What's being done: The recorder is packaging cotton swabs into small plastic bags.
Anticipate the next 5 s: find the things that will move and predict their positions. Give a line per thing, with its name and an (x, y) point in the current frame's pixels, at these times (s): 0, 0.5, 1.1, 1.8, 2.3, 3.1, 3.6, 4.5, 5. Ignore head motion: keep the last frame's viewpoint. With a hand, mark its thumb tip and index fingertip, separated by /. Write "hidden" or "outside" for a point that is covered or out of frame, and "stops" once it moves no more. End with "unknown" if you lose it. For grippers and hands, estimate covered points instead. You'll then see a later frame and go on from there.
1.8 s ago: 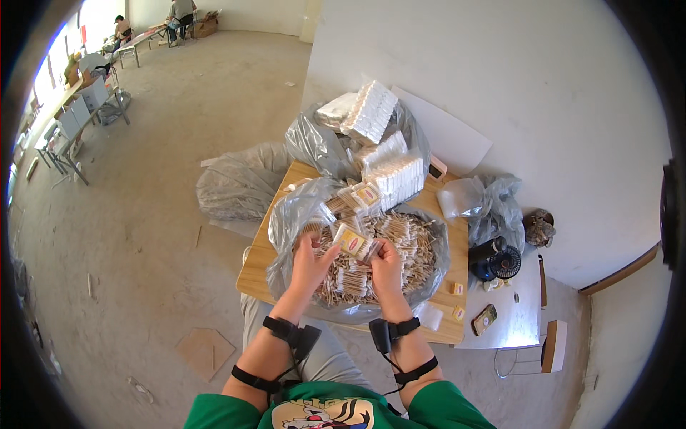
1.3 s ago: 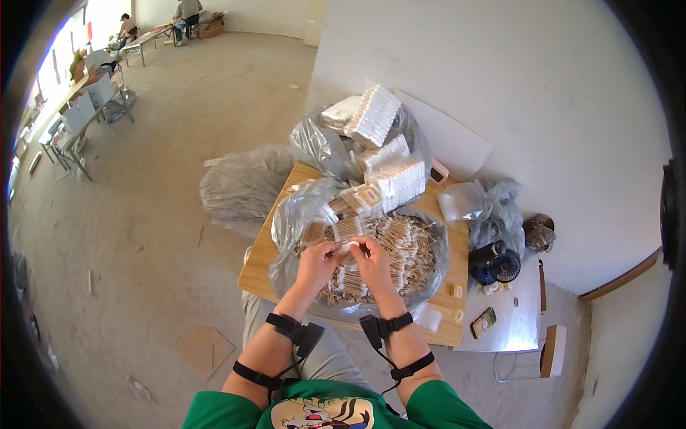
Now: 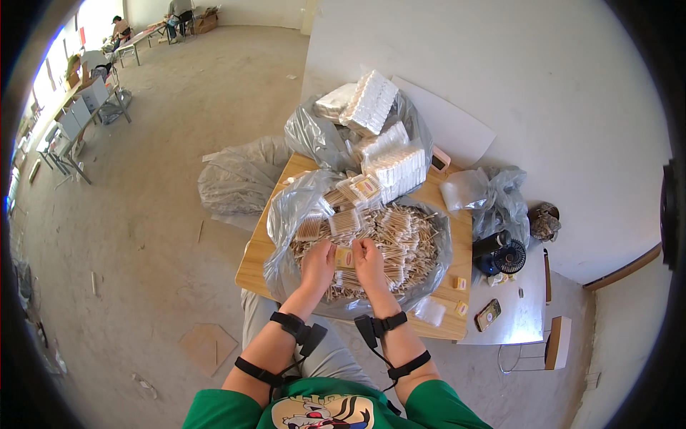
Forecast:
small clear plastic bag: (342, 256) (339, 250) (328, 246) (352, 257) (372, 265) (410, 298) (423, 310) hidden hidden
yellow paper label: (344, 257) (345, 249) (333, 245) (378, 269) (389, 272) (462, 307) stops
bunch of cotton swabs: (346, 257) (358, 250) (385, 237) (390, 234) (390, 234) hidden hidden hidden hidden
left hand: (333, 246)/(329, 251) (322, 239)/(318, 248) (306, 236)/(303, 243) (339, 246)/(333, 249) (362, 251)/(357, 256) (401, 281)/(397, 289) (418, 301)/(414, 305) (346, 252)/(348, 241) (304, 234)/(290, 208)
right hand: (355, 241)/(356, 248) (373, 232)/(374, 242) (398, 219)/(402, 222) (384, 264)/(382, 261) (388, 274)/(385, 272) (460, 310)/(464, 310) (464, 311)/(465, 313) (415, 305)/(427, 291) (416, 303)/(425, 290)

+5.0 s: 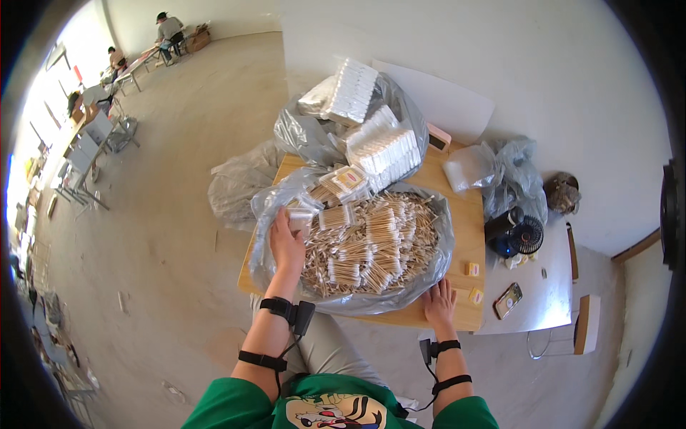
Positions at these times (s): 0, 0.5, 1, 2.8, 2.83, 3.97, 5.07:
small clear plastic bag: (299, 219) (333, 244) (330, 265) (341, 254) (344, 254) (341, 248) (329, 260)
bunch of cotton swabs: (299, 219) (333, 244) (331, 268) (342, 254) (345, 253) (348, 252) (358, 255)
left hand: (299, 232)/(282, 209) (325, 250)/(321, 240) (331, 255)/(332, 265) (343, 276)/(336, 275) (340, 271)/(332, 271) (328, 248)/(325, 252) (311, 247)/(308, 258)
right hand: (428, 294)/(437, 280) (385, 255)/(387, 244) (339, 261)/(335, 256) (361, 259)/(359, 252) (363, 258)/(360, 251) (359, 243)/(357, 239) (366, 240)/(365, 248)

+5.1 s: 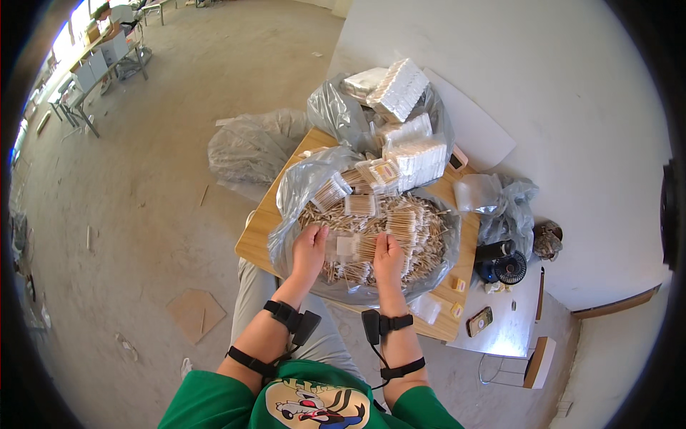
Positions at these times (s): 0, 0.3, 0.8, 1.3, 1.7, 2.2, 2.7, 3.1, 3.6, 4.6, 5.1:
small clear plastic bag: (342, 246) (330, 237) (354, 245) (361, 245) (385, 259) (391, 263) (416, 301) (431, 307) stops
yellow paper label: (346, 246) (333, 237) (357, 250) (393, 270) (459, 308) stops
bunch of cotton swabs: (367, 247) (377, 239) (385, 234) hidden hidden hidden hidden hidden hidden hidden hidden
left hand: (326, 228)/(319, 239) (312, 222)/(306, 233) (338, 224)/(329, 230) (332, 224)/(323, 232) (349, 232)/(343, 244) (357, 237)/(349, 249) (396, 279)/(390, 287) (371, 253)/(365, 262) (349, 242)/(348, 232) (344, 285)/(346, 278) (328, 257)/(326, 257)
right hand: (380, 234)/(375, 242) (393, 226)/(390, 234) (377, 243)/(360, 240) (391, 266)/(391, 263) (455, 313)/(455, 310) (452, 311)/(453, 311) (408, 305)/(416, 295) (436, 314)/(445, 310) (407, 302)/(423, 290) (386, 233)/(391, 223) (360, 208)/(372, 203)

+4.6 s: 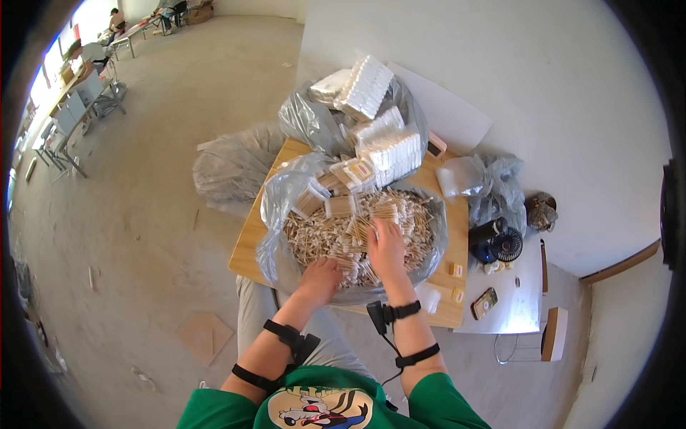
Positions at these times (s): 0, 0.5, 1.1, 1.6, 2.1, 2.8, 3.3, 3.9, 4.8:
small clear plastic bag: (341, 206) (337, 207) (341, 212) (333, 245) (335, 255) (340, 255) (344, 255) (346, 241) (340, 238)
bunch of cotton swabs: (341, 206) (338, 207) (339, 212) hidden hidden hidden (344, 260) (345, 241) (344, 238)
left hand: (339, 287)/(340, 281) (320, 263)/(318, 262) (332, 247)/(330, 245) (330, 242)/(332, 252) (335, 252)/(333, 256) (341, 255)/(337, 259) (339, 261)/(335, 263) (334, 241)/(328, 237) (329, 235)/(325, 238)
right hand: (372, 231)/(375, 220) (345, 209)/(356, 204) (347, 218)/(357, 215) (340, 255)/(335, 248) (342, 258)/(338, 249) (346, 259)/(345, 249) (358, 251)/(359, 242) (366, 241)/(362, 237) (358, 225)/(360, 220)

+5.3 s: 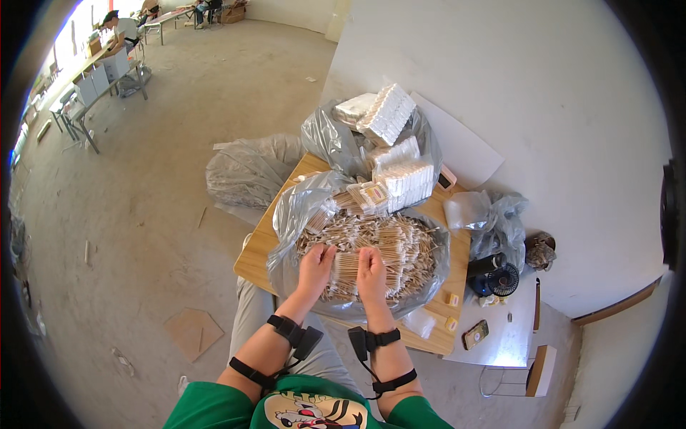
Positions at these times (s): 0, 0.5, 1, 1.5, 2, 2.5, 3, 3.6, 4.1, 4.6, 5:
small clear plastic bag: (344, 264) (325, 257) (341, 265) (332, 266) (344, 274) (360, 287) (416, 315) (421, 316) (420, 322) stops
small clear plastic bag: (322, 217) (322, 217) (322, 217) (322, 217) (322, 217) (322, 217) (322, 217) (319, 214) (319, 221) (355, 266) (352, 277)
yellow paper label: hidden (327, 257) (350, 271) (434, 305) (446, 322) (451, 320) stops
bunch of cotton swabs: (348, 265) (374, 244) (374, 243) hidden hidden hidden hidden hidden hidden hidden hidden
bunch of cotton swabs: (322, 217) (322, 217) (322, 217) (322, 217) (322, 217) (322, 217) (322, 217) (319, 214) (336, 243) (354, 274) hidden
left hand: (334, 249)/(328, 257) (308, 240)/(304, 249) (334, 248)/(322, 255) (317, 242)/(310, 257) (326, 247)/(322, 261) (347, 260)/(338, 273) (361, 278)/(352, 287) (321, 235)/(318, 217) (327, 228)/(326, 212) (359, 271)/(355, 264) (357, 266)/(349, 275)
right hand: (364, 249)/(360, 253) (389, 230)/(392, 231) (366, 267)/(356, 263) (435, 313)/(435, 306) (449, 327)/(448, 325) (449, 321)/(452, 318) (414, 321)/(424, 315) (430, 321)/(440, 317) (425, 316)/(430, 312) (364, 266)/(368, 264) (360, 272)/(361, 269)

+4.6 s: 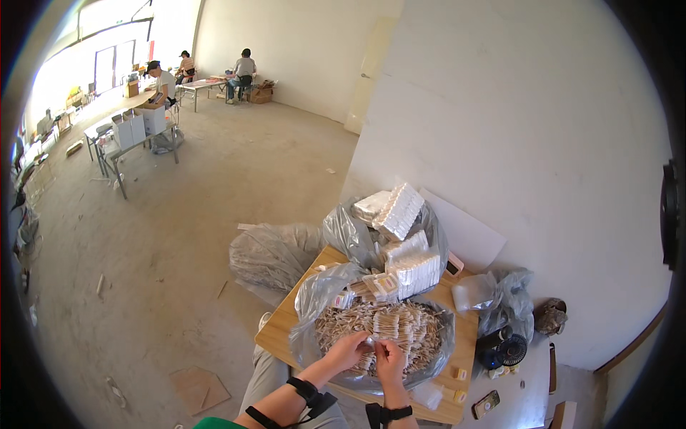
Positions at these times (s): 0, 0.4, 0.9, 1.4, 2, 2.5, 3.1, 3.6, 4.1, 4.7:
small clear plastic bag: (368, 343) (365, 352) (370, 356) (374, 354) (379, 353) (386, 342) (374, 339) (376, 344) (360, 338) (375, 341)
yellow paper label: hidden hidden hidden hidden hidden hidden hidden hidden (360, 340) (379, 348)
bunch of cotton swabs: (367, 350) hidden hidden hidden (378, 358) (384, 342) (374, 343) (380, 348) (379, 343) (391, 319)
left hand: (371, 349)/(368, 343) (369, 344)/(361, 352) (372, 354)/(369, 355) (375, 355)/(368, 357) (373, 357)/(368, 358) (366, 337)/(359, 328) (373, 341)/(368, 337) (362, 330)/(358, 330) (348, 324)/(341, 332) (369, 327)/(363, 328)
right hand: (376, 344)/(379, 342) (371, 349)/(372, 347) (378, 356)/(377, 350) (379, 358)/(382, 347) (387, 354)/(392, 346) (396, 350)/(395, 345) (381, 335)/(381, 335) (393, 340)/(390, 342) (394, 334)/(389, 343) (390, 345)/(382, 343)

